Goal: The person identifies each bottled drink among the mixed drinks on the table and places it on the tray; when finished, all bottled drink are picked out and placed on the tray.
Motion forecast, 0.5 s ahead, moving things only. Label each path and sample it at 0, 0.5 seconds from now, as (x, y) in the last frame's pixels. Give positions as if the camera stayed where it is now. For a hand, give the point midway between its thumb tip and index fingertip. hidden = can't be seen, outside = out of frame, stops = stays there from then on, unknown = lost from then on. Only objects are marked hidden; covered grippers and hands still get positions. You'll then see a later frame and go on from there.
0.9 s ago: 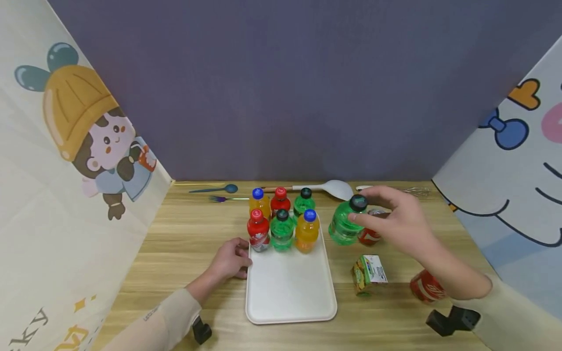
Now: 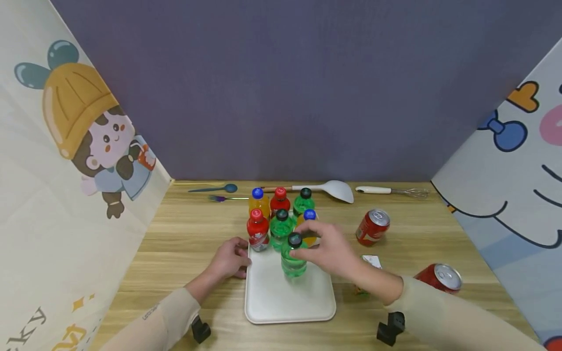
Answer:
green soda bottle with black cap: (294, 258) (285, 271)
right hand: (294, 246) (283, 260)

